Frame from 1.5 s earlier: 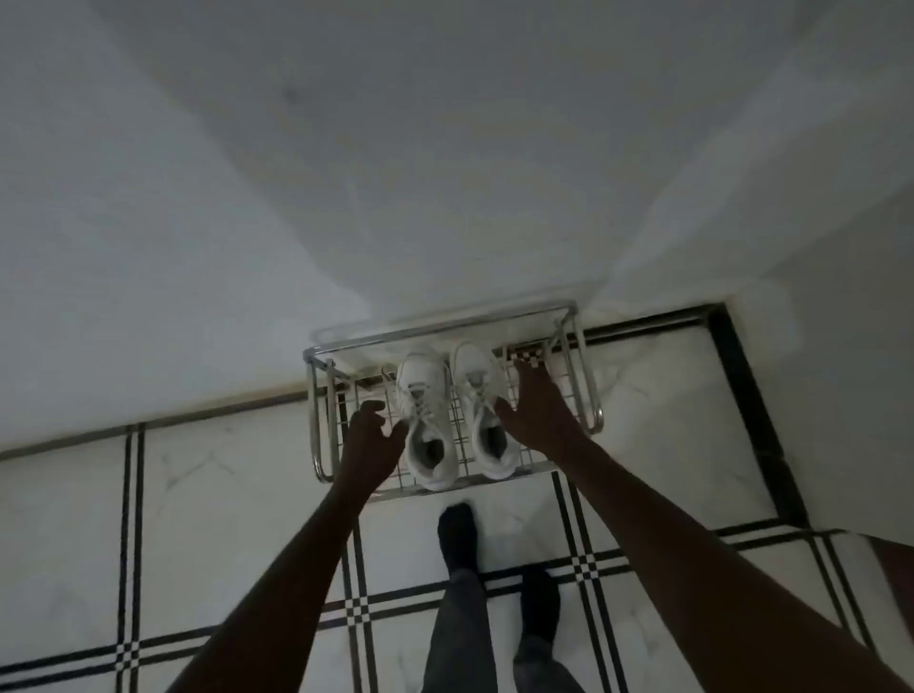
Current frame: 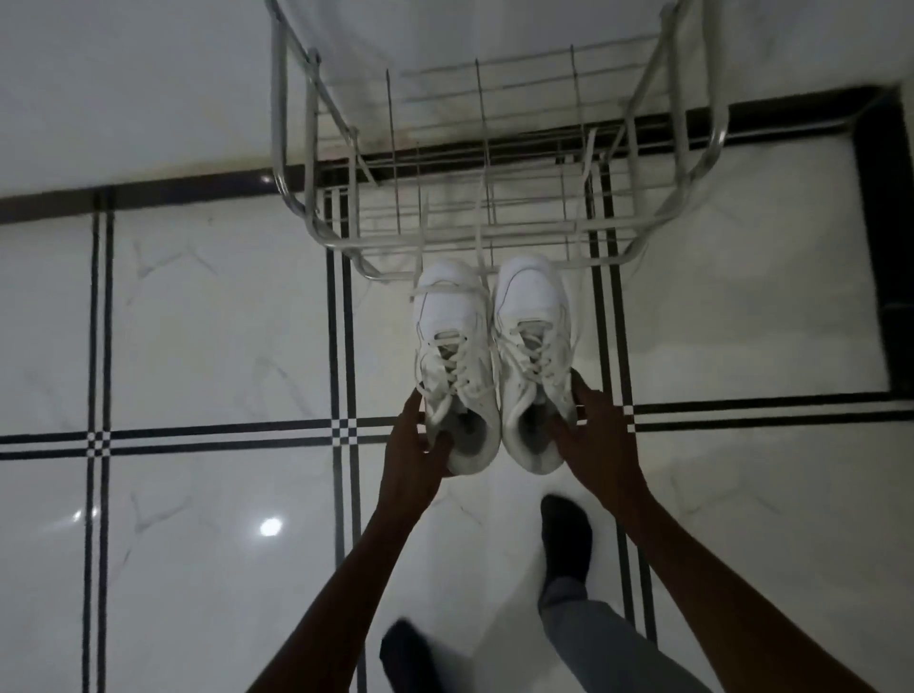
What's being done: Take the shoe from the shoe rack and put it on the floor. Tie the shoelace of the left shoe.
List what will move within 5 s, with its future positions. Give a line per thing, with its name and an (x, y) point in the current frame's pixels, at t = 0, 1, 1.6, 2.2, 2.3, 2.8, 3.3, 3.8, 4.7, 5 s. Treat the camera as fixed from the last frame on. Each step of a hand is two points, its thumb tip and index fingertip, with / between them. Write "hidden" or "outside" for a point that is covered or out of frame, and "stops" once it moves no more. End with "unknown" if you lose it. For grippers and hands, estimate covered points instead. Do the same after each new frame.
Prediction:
white sneaker (left foot): (456, 366) (459, 416) (454, 429) (444, 441) (444, 442) (438, 444) (442, 434) (442, 436) (436, 451) (438, 447)
white sneaker (right foot): (533, 363) (516, 396) stops
left hand: (448, 433)/(427, 386) (457, 418)/(452, 419) (431, 420)/(439, 417) (413, 417)/(414, 397) (410, 415)/(405, 392) (381, 395)/(374, 372) (433, 430)/(432, 423) (416, 430)/(416, 428) (404, 400)/(420, 397) (416, 401)/(437, 406)
right hand: (548, 413)/(562, 371) (481, 421)/(486, 428) (468, 416)/(470, 423) (464, 404)/(464, 413) (466, 405)/(468, 414) (463, 404)/(462, 413) (442, 422)/(446, 419) (457, 410)/(462, 414) (415, 425)/(412, 425) (433, 419)/(438, 423)

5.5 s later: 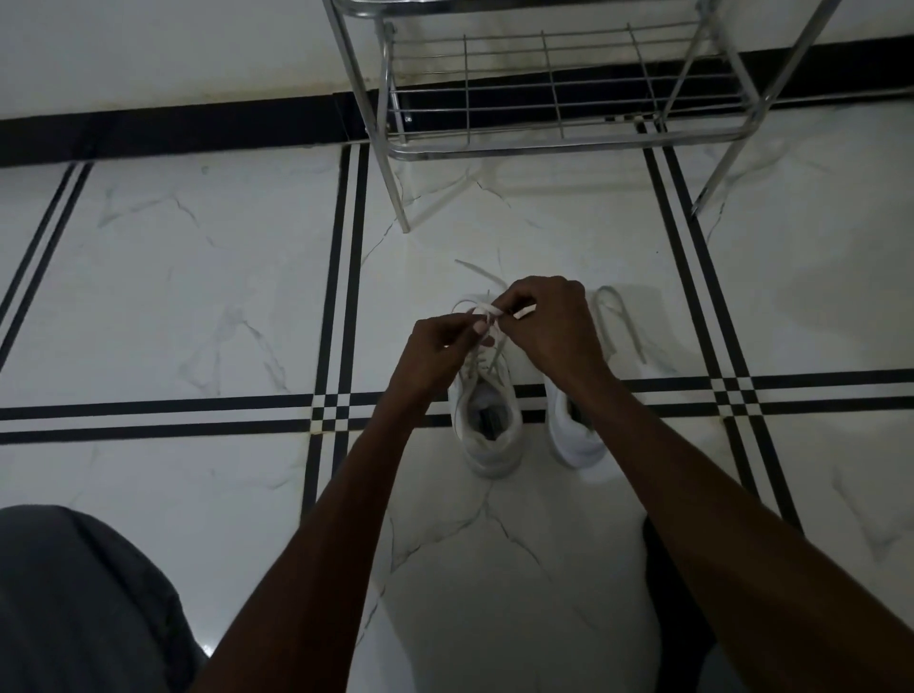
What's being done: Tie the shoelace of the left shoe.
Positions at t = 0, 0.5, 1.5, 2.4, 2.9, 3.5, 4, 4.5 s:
left hand: (481, 321)/(491, 328) (469, 325)/(469, 329) (422, 376)/(412, 367) (434, 413)/(443, 378) (429, 421)/(437, 375) (436, 369)/(443, 385) (449, 319)/(463, 326) (455, 339)/(472, 307)
right hand: (495, 317)/(494, 312) (488, 325)/(495, 315) (529, 338)/(552, 319) (516, 381)/(504, 381) (521, 378)/(519, 386) (513, 355)/(516, 367) (498, 316)/(481, 306) (481, 334)/(489, 328)

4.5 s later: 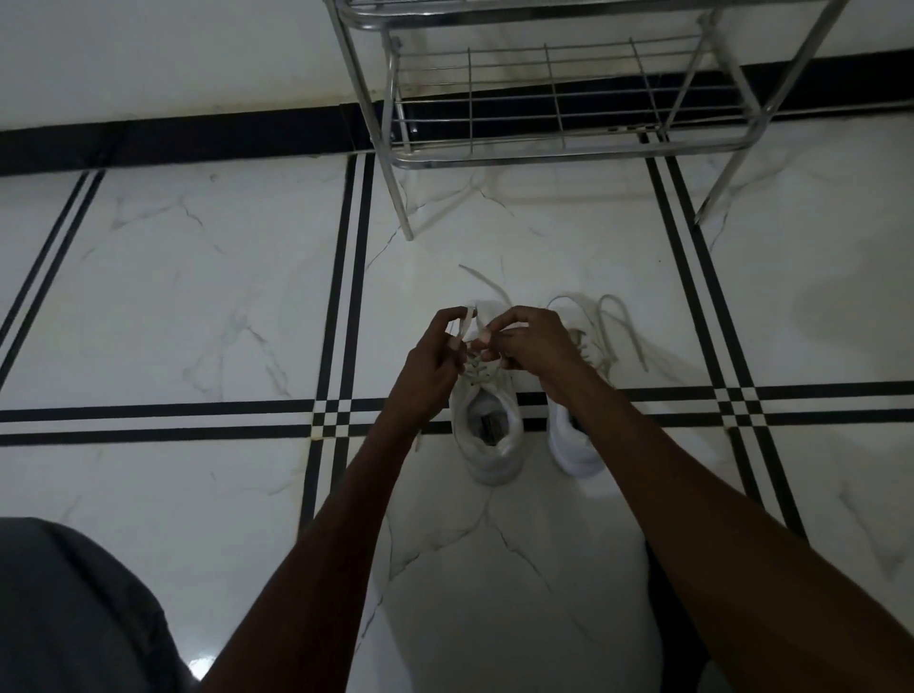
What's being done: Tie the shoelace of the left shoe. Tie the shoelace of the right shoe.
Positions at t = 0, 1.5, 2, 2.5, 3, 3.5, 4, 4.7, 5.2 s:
white sneaker (left foot): (484, 393) (483, 395) (481, 393) (479, 392) (482, 392) (480, 393) (479, 393) (467, 391) (427, 390)
left hand: (456, 345)/(473, 313) (463, 349)/(469, 315) (422, 383)/(421, 383) (413, 387)/(409, 393) (462, 382)/(467, 362) (435, 400)/(441, 397) (397, 406)/(425, 374) (422, 364)/(448, 373) (404, 348)/(401, 355)
right hand: (482, 340)/(490, 334) (478, 340)/(484, 334) (537, 359)/(554, 356) (555, 372)/(559, 363) (506, 373)/(495, 363) (511, 378)/(510, 377) (548, 408)/(535, 398) (496, 373)/(497, 384) (482, 364)/(473, 361)

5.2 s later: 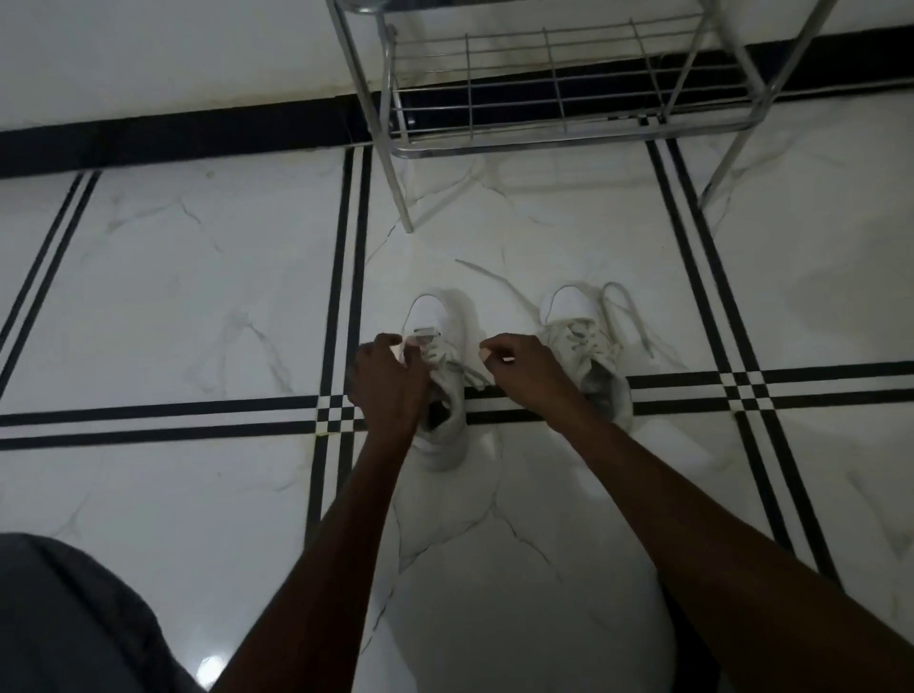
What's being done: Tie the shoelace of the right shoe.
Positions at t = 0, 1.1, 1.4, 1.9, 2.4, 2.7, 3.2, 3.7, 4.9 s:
white sneaker (right foot): (586, 372) (553, 382) (550, 379) (546, 379) (556, 377) (558, 377) (557, 377) (552, 374) (550, 374)
left hand: (409, 339)/(406, 347) (541, 348)/(526, 358) (524, 345)/(513, 354) (519, 340)/(509, 353) (534, 254)/(549, 274) (541, 283)/(563, 325) (531, 307)/(526, 284) (432, 290)/(455, 310) (469, 383)/(489, 380)
right hand: (488, 353)/(479, 351) (554, 358)/(559, 354) (572, 353)/(576, 350) (568, 346)/(578, 348) (532, 323)/(525, 330) (555, 320)/(567, 329) (565, 301)/(573, 290) (608, 319)/(604, 334) (594, 367)/(585, 373)

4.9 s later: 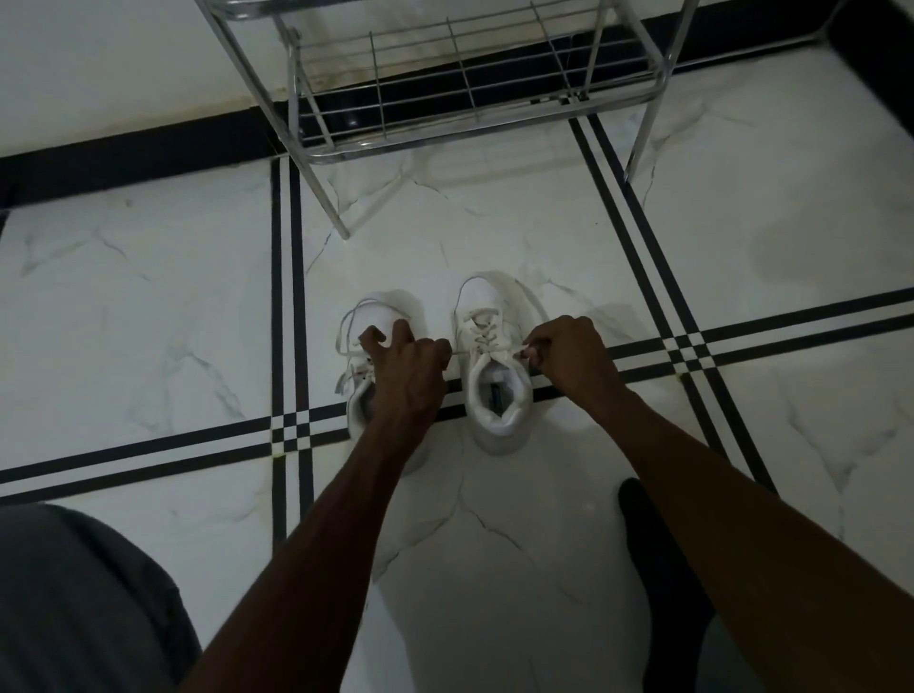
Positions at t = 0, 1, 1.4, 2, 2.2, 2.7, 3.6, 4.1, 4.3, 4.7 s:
left hand: (415, 385)/(435, 379) (437, 382)/(450, 370) (440, 311)/(456, 340) (457, 306)/(474, 289) (454, 315)/(473, 291) (470, 331)/(465, 283) (469, 324)/(476, 296) (425, 366)/(433, 361) (416, 375)/(424, 367) (422, 360)/(434, 352)
right hand: (536, 351)/(529, 358) (543, 349)/(536, 360) (537, 299)/(531, 322) (498, 313)/(484, 279) (498, 310)/(513, 290) (472, 321)/(474, 318) (487, 312)/(499, 311) (554, 346)/(572, 349) (552, 342)/(575, 348) (549, 345)/(565, 336)

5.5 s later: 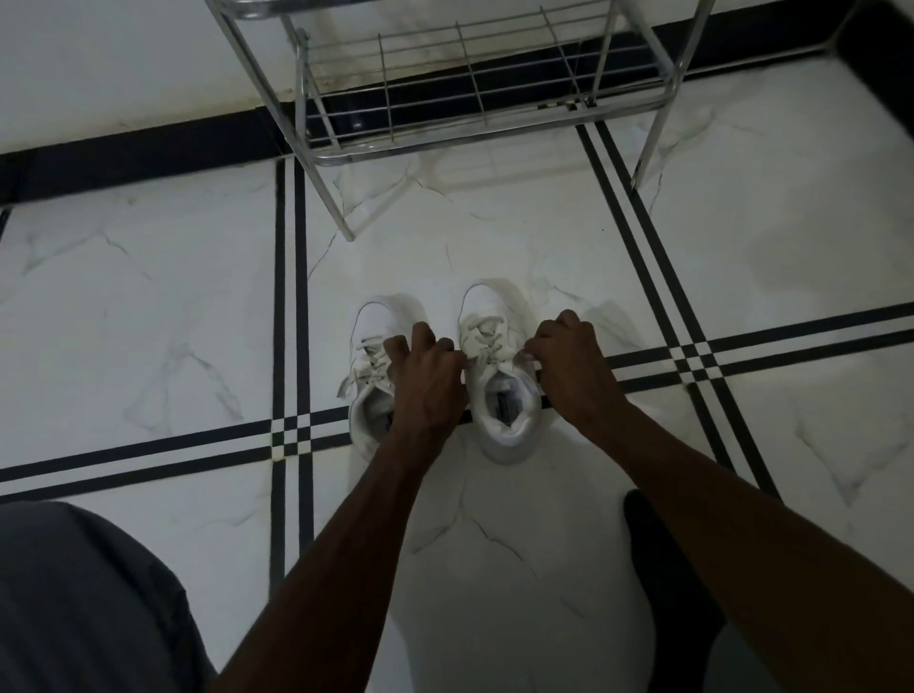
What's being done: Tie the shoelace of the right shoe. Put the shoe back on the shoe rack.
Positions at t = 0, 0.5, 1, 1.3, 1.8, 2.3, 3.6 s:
white sneaker (left foot): (380, 387) (380, 387) (380, 391) (395, 368) (419, 168) hidden outside
white sneaker (right foot): (498, 372) (498, 372) (452, 375) (463, 354) (527, 202) outside outside
left hand: (439, 402)/(443, 395) (416, 355)/(394, 332) (385, 415)/(359, 383) (397, 392)/(378, 361) (414, 271)/(361, 240) outside outside
right hand: (554, 377)/(537, 368) (514, 368)/(525, 346) (465, 401)/(478, 348) (478, 375)/(490, 327) (568, 234)/(572, 175) outside outside

